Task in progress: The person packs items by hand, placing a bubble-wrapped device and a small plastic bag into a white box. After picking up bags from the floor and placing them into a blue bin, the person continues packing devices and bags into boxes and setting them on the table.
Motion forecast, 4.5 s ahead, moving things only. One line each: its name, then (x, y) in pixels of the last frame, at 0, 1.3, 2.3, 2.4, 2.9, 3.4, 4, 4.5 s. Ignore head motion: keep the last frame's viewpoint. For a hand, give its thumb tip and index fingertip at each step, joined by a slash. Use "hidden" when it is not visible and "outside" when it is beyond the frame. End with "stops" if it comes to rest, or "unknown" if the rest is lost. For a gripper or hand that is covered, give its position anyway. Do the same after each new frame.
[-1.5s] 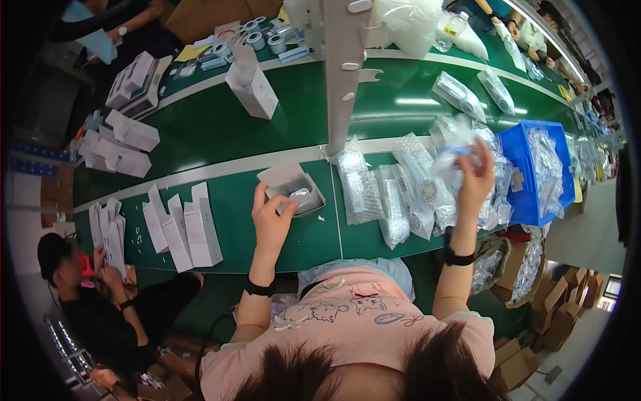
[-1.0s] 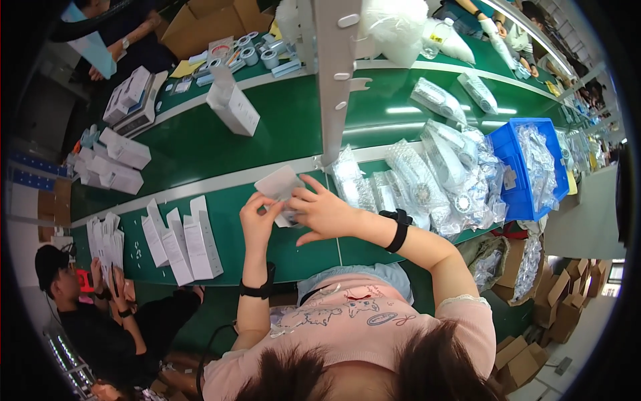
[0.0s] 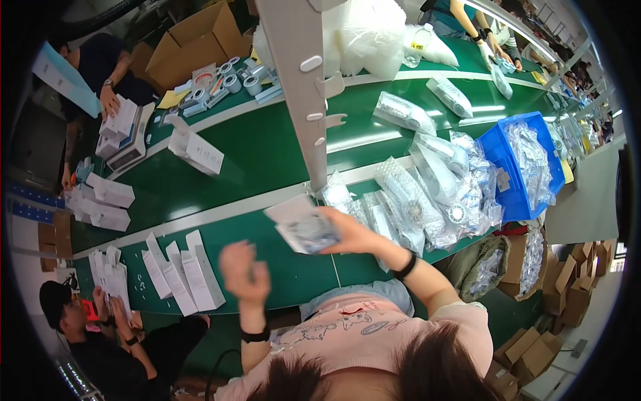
white product box: (303, 226) hidden (227, 129) stops
white product box: (203, 276) (300, 269) (331, 225) (324, 205) (278, 233) (274, 244) (265, 242) (263, 247)
small clear plastic bag: hidden hidden hidden hidden (489, 213) (333, 254) (265, 256) (258, 266)
bubble-wrapped device: (405, 112) (364, 128) (399, 222) (354, 222) (296, 240) (280, 256) hidden hidden
left hand: (262, 260)/(249, 248) (297, 265)/(268, 244) (347, 234)/(319, 222) (333, 231)/(301, 222) (287, 251)/(258, 244) (276, 249)/(268, 252) (262, 242)/(259, 246) (167, 274)/(144, 280)
right hand: (323, 252)/(314, 208) (363, 137)/(361, 108) (350, 215)/(374, 188) (361, 241)/(360, 220) (476, 201)/(479, 202) (346, 244)/(337, 186) (297, 259)/(286, 256) (294, 257)/(284, 254)

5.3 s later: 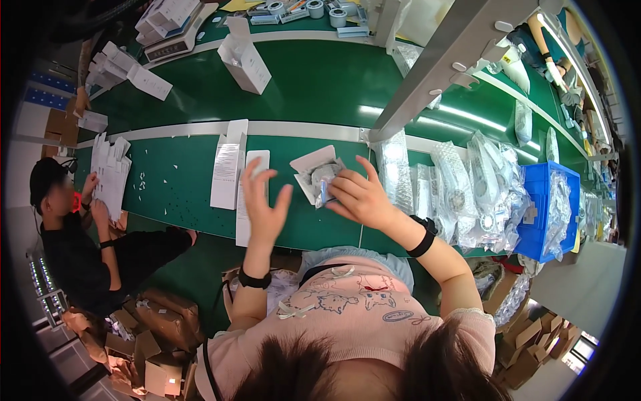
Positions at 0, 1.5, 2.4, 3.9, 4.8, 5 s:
white product box: (319, 175) (297, 65) (146, 92) stops
white product box: (249, 204) (249, 204) (333, 158) (361, 186) stops
small clear plastic bag: (324, 182) (297, 62) (264, 63) hidden hidden hidden
small clear plastic bag: hidden hidden hidden (504, 204) (353, 182) (356, 179)
bubble-wrapped device: (406, 60) (382, 83) (403, 202) (355, 189) hidden hidden
left hand: (290, 191)/(274, 170) (307, 95)/(279, 67) (350, 182)/(337, 190) (344, 208)/(320, 181) (338, 182)/(330, 180) (342, 180)/(333, 180)
right hand: (336, 203)/(332, 193) (385, 100)/(390, 81) (403, 198)/(406, 158) (492, 210)/(500, 214) (361, 204)/(360, 198) (359, 217)/(354, 206)

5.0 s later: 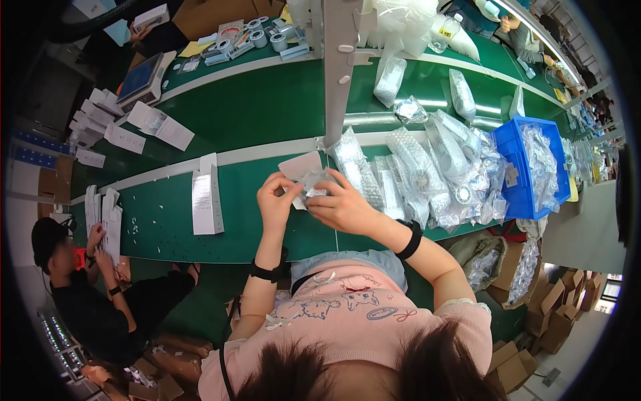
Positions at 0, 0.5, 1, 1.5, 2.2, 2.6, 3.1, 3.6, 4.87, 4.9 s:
white product box: (306, 180) (302, 180) (259, 121) (229, 90) (134, 123) stops
white product box: (206, 197) (206, 197) (206, 197) (206, 197) (228, 205) (259, 180) (313, 183) (310, 184) (308, 194) (308, 195)
small clear plastic bag: (314, 184) (308, 188) (256, 134) (226, 89) (214, 88) hidden hidden hidden hidden hidden
small clear plastic bag: (410, 109) (410, 109) (410, 109) (358, 110) hidden hidden (339, 170) (287, 237) (243, 235) (247, 237)
bubble-wrapped device: (390, 80) (390, 80) (390, 80) (353, 71) (321, 66) (366, 96) (315, 134) (222, 226) (280, 215) (281, 214)
left hand: (300, 188)/(292, 189) (295, 189)/(288, 192) (230, 123)/(230, 132) (209, 99)/(205, 100) (238, 210)/(231, 179) (273, 202)/(251, 161) (338, 191)/(309, 164) (344, 202)/(307, 184) (309, 202)/(301, 201) (308, 202)/(299, 201)
right hand: (322, 217)/(313, 207) (330, 225)/(319, 200) (382, 157)/(381, 129) (362, 130)/(367, 120) (352, 76)/(358, 73) (394, 92)/(391, 86) (384, 146)/(384, 124) (351, 191)/(351, 190) (345, 186)/(350, 163) (343, 185)/(349, 161)

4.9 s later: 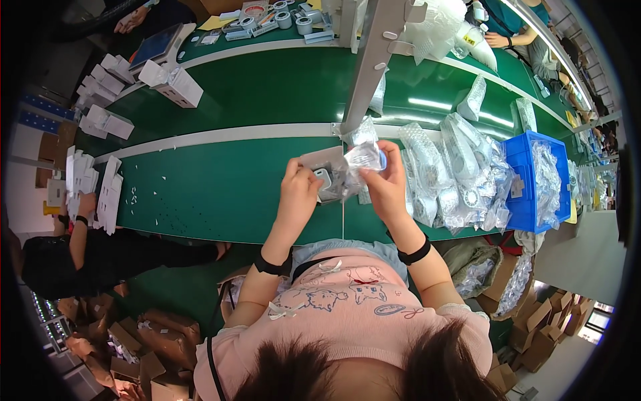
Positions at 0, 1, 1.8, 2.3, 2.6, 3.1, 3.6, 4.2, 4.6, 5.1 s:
white product box: (325, 175) (327, 172) (431, 118) (374, 84) (340, 68) (287, 49) stops
small clear plastic bag: (361, 164) (332, 178) (449, 141) hidden hidden hidden hidden hidden hidden hidden
bubble-wrapped device: (378, 95) (378, 95) (378, 95) (313, 96) (313, 140) (360, 163) (389, 147) (393, 140) (399, 140) (399, 140)
bubble-wrapped device: (472, 98) (472, 98) (472, 98) (472, 98) (472, 98) (449, 85) (534, 108) (470, 151) stops
left hand: (321, 184)/(313, 182) (321, 185)/(312, 183) (310, 94)/(297, 80) (312, 136)/(303, 119) (316, 177)/(302, 161) (365, 199)/(355, 178) (384, 182)/(380, 159) (391, 172)/(388, 149) (488, 276)/(500, 271) unknown
right hand: (363, 170)/(370, 147) (346, 201)/(341, 190) (428, 169)/(442, 133) (372, 73)/(397, 52) (381, 99)/(391, 78) (419, 98)/(420, 97) (538, 110)/(532, 101) (486, 185)/(487, 178) (475, 198)/(479, 188) (428, 192)/(425, 188)

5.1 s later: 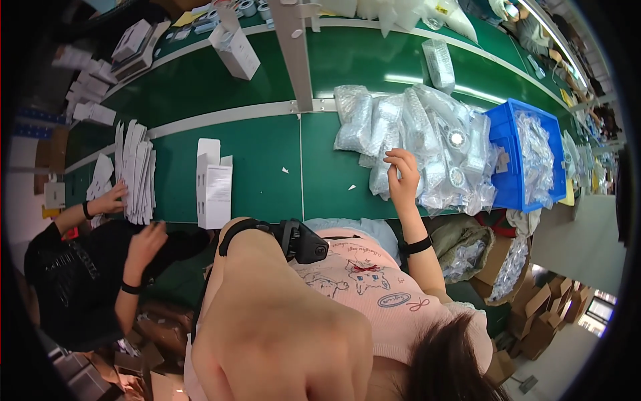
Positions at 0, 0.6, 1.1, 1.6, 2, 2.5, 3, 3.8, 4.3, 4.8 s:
white product box: (213, 186) (228, 183) (333, 138) (326, 131) (340, 111) (318, 124) (311, 150) (319, 146) (314, 147) (319, 148)
small clear plastic bag: hidden hidden hidden hidden hidden hidden (497, 157) (345, 134) (319, 157) (324, 157)
bubble-wrapped device: (438, 65) (438, 65) (438, 65) (404, 52) (394, 58) (384, 67) (338, 150) hidden hidden hidden
right hand: (393, 165)/(389, 161) (371, 170)/(366, 166) (349, 183)/(342, 128) (397, 63)/(409, 51) (391, 57)/(404, 34) (344, 111)/(361, 87) (498, 156)/(508, 158) (343, 134)/(360, 103) (324, 185)/(323, 164) (331, 171)/(340, 116)

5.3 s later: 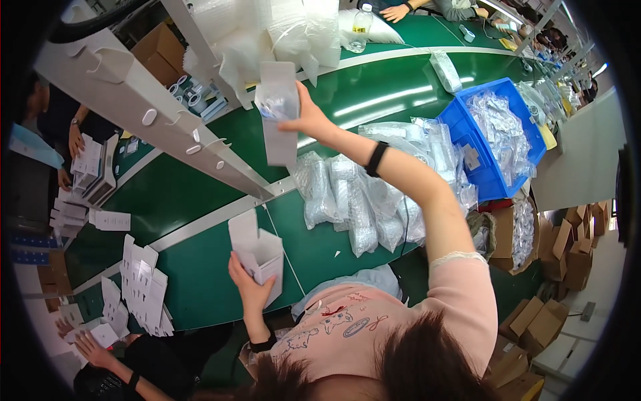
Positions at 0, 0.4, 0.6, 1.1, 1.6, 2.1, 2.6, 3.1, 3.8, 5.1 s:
white product box: (278, 112) (244, 132) stops
white product box: (257, 253) (283, 229) (275, 229) (287, 208) (280, 224) (284, 243) (280, 243) (277, 255) (271, 262) hidden
small clear plastic bag: hidden hidden hidden hidden hidden hidden (458, 137) (300, 232) (329, 221) (244, 253)
bubble-wrapped device: (391, 131) (391, 131) (377, 133) (375, 105) (313, 190) (292, 246) (289, 246) (282, 255) (274, 268) hidden
left hand: (271, 278)/(233, 252) (296, 255)/(261, 228) (296, 253)/(259, 230) (309, 231)/(276, 209) (303, 237)/(264, 232) (303, 253)/(271, 256) (304, 256)/(267, 254) (281, 252)/(275, 251) (277, 245)/(271, 249) (283, 302)/(281, 308)
right hand: (278, 128)/(290, 82) (351, 109)/(344, 96) (400, 125)/(393, 127) (379, 114)/(403, 76) (295, 196)/(329, 160) (348, 201)/(352, 184) (460, 136)/(463, 135) (313, 241)/(297, 193) (338, 210)/(331, 205) (346, 239)/(304, 253)

